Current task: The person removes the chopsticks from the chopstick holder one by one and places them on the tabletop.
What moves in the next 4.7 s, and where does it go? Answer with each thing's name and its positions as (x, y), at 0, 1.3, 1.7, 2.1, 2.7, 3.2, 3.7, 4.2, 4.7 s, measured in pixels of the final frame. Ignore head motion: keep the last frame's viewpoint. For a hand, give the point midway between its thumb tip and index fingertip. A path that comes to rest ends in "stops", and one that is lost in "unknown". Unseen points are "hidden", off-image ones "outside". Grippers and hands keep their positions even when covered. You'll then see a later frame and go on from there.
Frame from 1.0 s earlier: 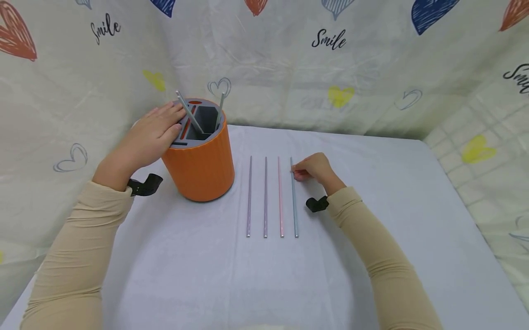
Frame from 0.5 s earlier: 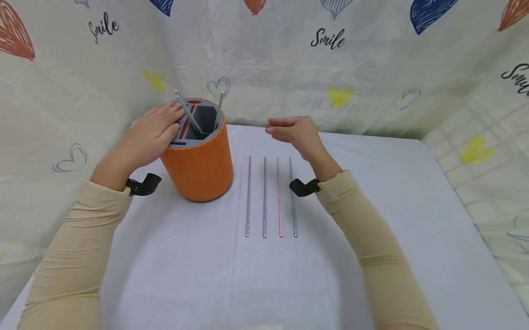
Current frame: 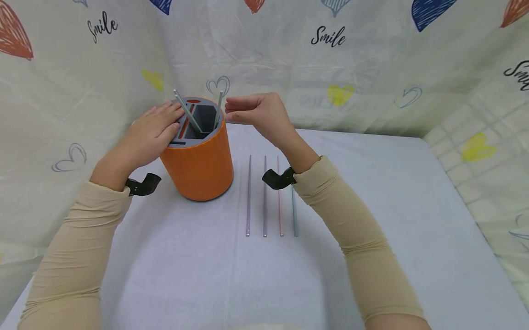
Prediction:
pale green chopstick: (218, 109) (256, 57) (311, 74) (316, 131) (312, 174) (309, 189) (305, 192) stops
right hand: (233, 108) (283, 13) (331, 31) (327, 94) (318, 141) (315, 157) (313, 161) (312, 165) (307, 149)

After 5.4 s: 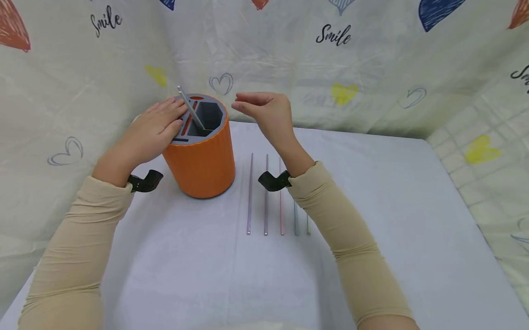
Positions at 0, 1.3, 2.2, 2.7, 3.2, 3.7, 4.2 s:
pale green chopstick: (192, 109) (195, 106) (265, 71) (296, 134) (316, 155) (323, 181) (320, 189)
right hand: (241, 100) (198, 102) (285, 20) (307, 100) (325, 130) (332, 150) (327, 161)

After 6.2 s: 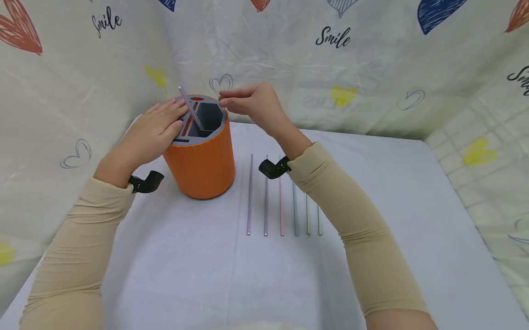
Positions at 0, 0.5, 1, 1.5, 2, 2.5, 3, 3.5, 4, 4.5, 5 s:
light blue chopstick: (192, 108) (192, 108) (198, 99) (229, 49) (310, 66) (337, 121) (339, 168) (335, 188) (331, 193) stops
right hand: (227, 97) (199, 98) (200, 88) (243, 6) (334, 22) (353, 81) (351, 130) (342, 156) (338, 164) (328, 145) (258, 113)

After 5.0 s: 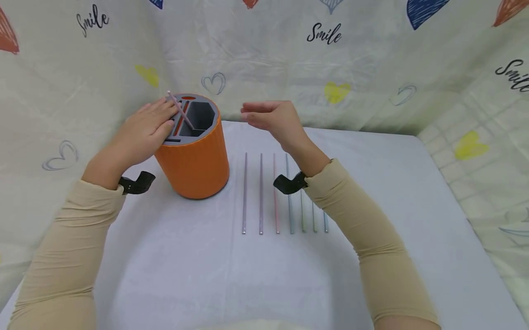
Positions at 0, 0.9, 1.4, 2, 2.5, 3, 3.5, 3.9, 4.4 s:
pink chopstick: (181, 110) (179, 108) (198, 61) (315, 64) (334, 133) (347, 158) (345, 181) (341, 190) (335, 193)
right hand: (250, 111) (179, 101) (203, 35) (340, 25) (354, 90) (358, 120) (350, 148) (343, 157) (340, 162)

